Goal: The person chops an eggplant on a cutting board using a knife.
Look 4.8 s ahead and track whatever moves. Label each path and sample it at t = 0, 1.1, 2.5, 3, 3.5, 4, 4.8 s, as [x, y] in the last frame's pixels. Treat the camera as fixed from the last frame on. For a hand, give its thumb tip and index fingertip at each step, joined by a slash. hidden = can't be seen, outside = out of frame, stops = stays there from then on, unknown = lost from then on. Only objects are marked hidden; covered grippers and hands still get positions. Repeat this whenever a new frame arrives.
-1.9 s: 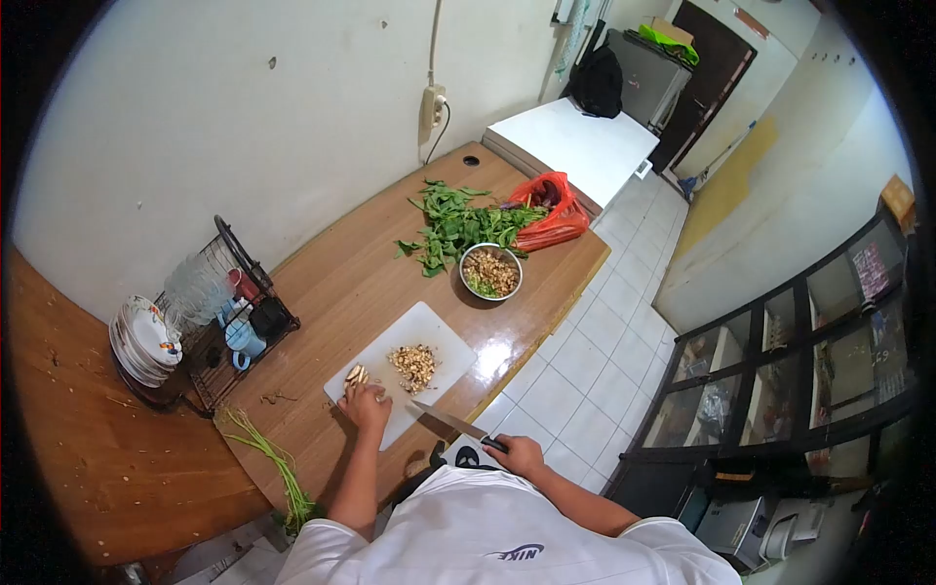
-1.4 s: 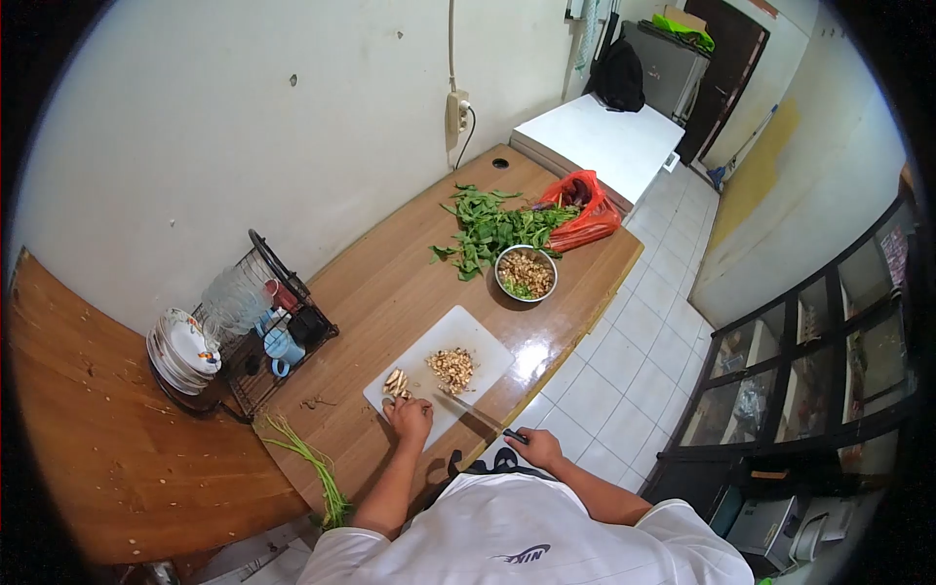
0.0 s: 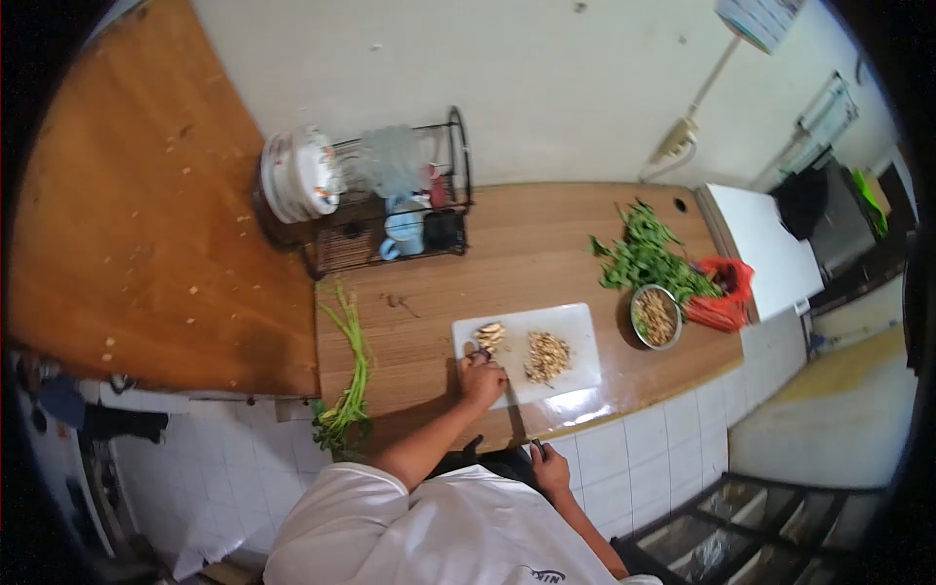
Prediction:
kitchen knife with black handle: [518, 415] [526, 423] [536, 410] [542, 417] [539, 416] [528, 411] [524, 403]
small eggplant slice: hidden [500, 377] [498, 369] [520, 353] [505, 354] [510, 361] [507, 361]
left hand: [503, 381]/[501, 380] [504, 382]/[501, 371] [497, 369]/[494, 362] [527, 361]/[524, 355] [505, 361]/[506, 356] stops
right hand: [529, 446]/[537, 448] [538, 452]/[543, 459] [539, 441]/[544, 447] [544, 453]/[556, 459] [544, 451]/[549, 458] [533, 438]/[533, 445] [528, 428]/[531, 435]

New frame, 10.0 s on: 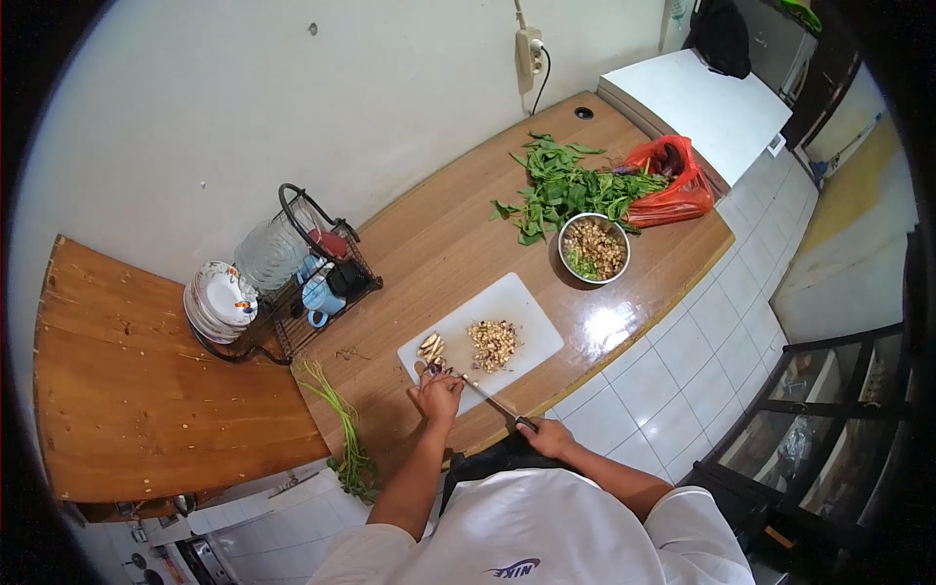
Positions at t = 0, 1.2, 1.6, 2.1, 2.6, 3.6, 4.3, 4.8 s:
left hand: [461, 384]/[457, 383] [460, 386]/[456, 384] [460, 386]/[456, 384] [461, 387]/[457, 386] [462, 389]/[458, 385] [480, 381]/[476, 374] [434, 362]/[437, 366] [451, 381]/[447, 377]
right hand: [518, 426]/[527, 427] [520, 435]/[532, 434] [517, 431]/[531, 431] [516, 427]/[531, 425] [525, 430]/[538, 427] [531, 420]/[547, 414] [525, 422]/[541, 416] [510, 426]/[520, 424]

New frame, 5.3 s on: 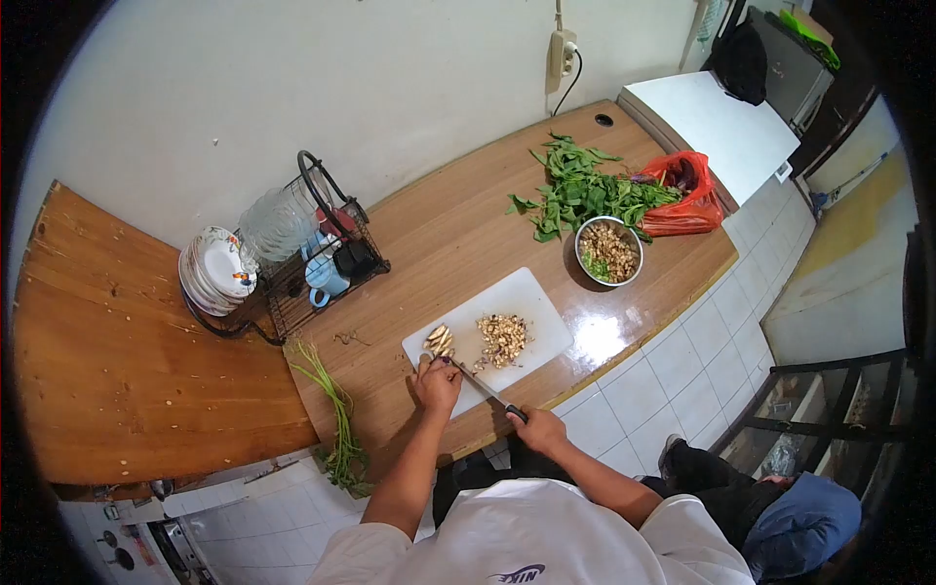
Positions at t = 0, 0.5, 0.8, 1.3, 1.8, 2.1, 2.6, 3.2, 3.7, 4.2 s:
kitchen knife with black handle: [488, 392] [495, 400] [498, 403] [503, 402] [498, 404] [498, 399] [518, 398] [499, 404] stops
small eggplant slice: [453, 370] [452, 374] [455, 373] [454, 376] [454, 377] [453, 379] [476, 364] [445, 383] [452, 377] [452, 374]
left hand: [458, 374]/[456, 373] [458, 377]/[453, 376] [459, 379]/[454, 377] [458, 380]/[454, 377] [457, 380]/[454, 379] [457, 382]/[454, 380] [483, 371]/[479, 364] [451, 388]/[444, 382] [457, 376]/[453, 373] [458, 377]/[454, 374]
right hand: [509, 415]/[522, 416] [519, 423]/[531, 427] [517, 424]/[529, 426] [527, 425]/[537, 427] [515, 421]/[526, 422] [519, 422]/[531, 423] [535, 425]/[551, 425] [526, 429]/[538, 432] [524, 427]/[536, 425] [517, 423]/[532, 424]

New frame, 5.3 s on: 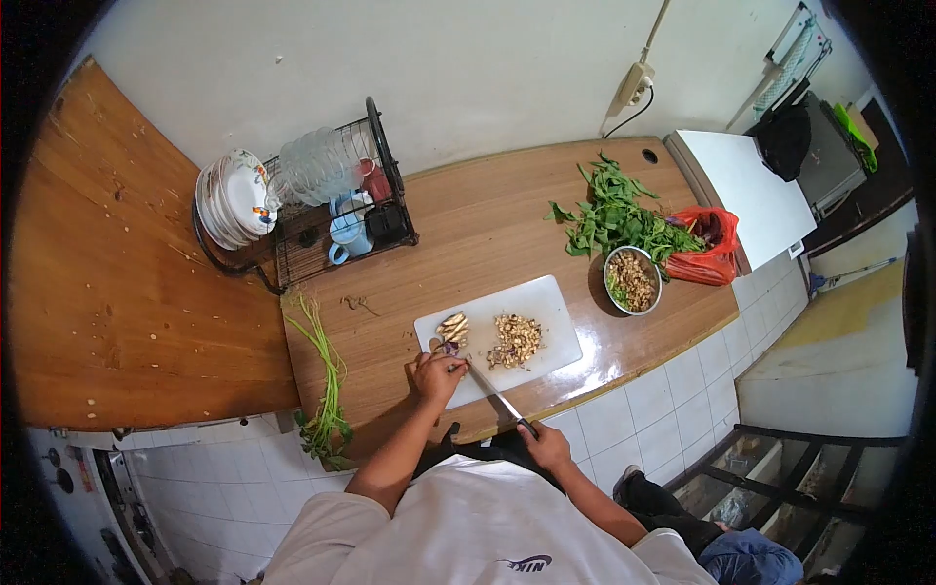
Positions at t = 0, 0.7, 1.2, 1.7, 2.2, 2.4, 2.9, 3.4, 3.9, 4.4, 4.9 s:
right hand: [519, 427]/[530, 432] [523, 421]/[536, 422] [506, 422]/[517, 424] [518, 416]/[528, 418] [530, 415]/[540, 418] [530, 418]/[539, 419] [532, 417]/[541, 416] [523, 420]/[530, 418] [532, 418]/[540, 418] [519, 422]/[527, 424] [527, 416]/[536, 419]

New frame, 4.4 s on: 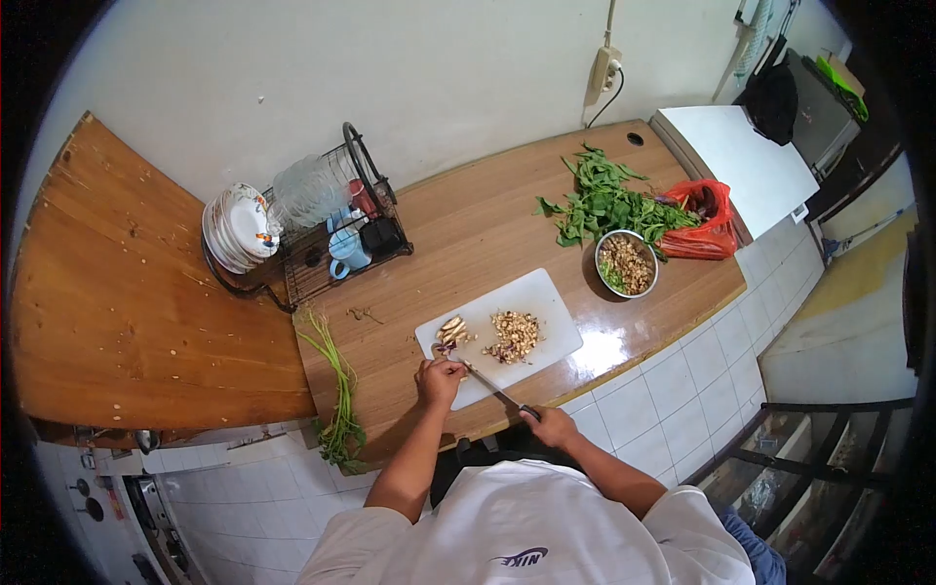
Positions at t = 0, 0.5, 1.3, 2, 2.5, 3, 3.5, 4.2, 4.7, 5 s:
kitchen knife with black handle: [499, 392] [505, 384] [522, 387] [512, 387] [510, 394] [499, 401] [495, 394] [488, 406] [490, 407] [483, 400]
left hand: [463, 369]/[459, 367] [468, 368]/[463, 367] [468, 353]/[470, 346] [465, 380]/[463, 374] [467, 371]/[462, 368] [464, 373]/[462, 371] [465, 376]/[463, 372] [461, 376]/[459, 375] stops
right hand: [521, 414]/[532, 416] [528, 407]/[540, 410] [546, 416]/[558, 415] [533, 412]/[544, 413] [530, 417]/[541, 420] [513, 426]/[525, 428] [510, 424]/[524, 427] [498, 431]/[510, 437] [507, 436]/[519, 440] [497, 430]/[510, 432]

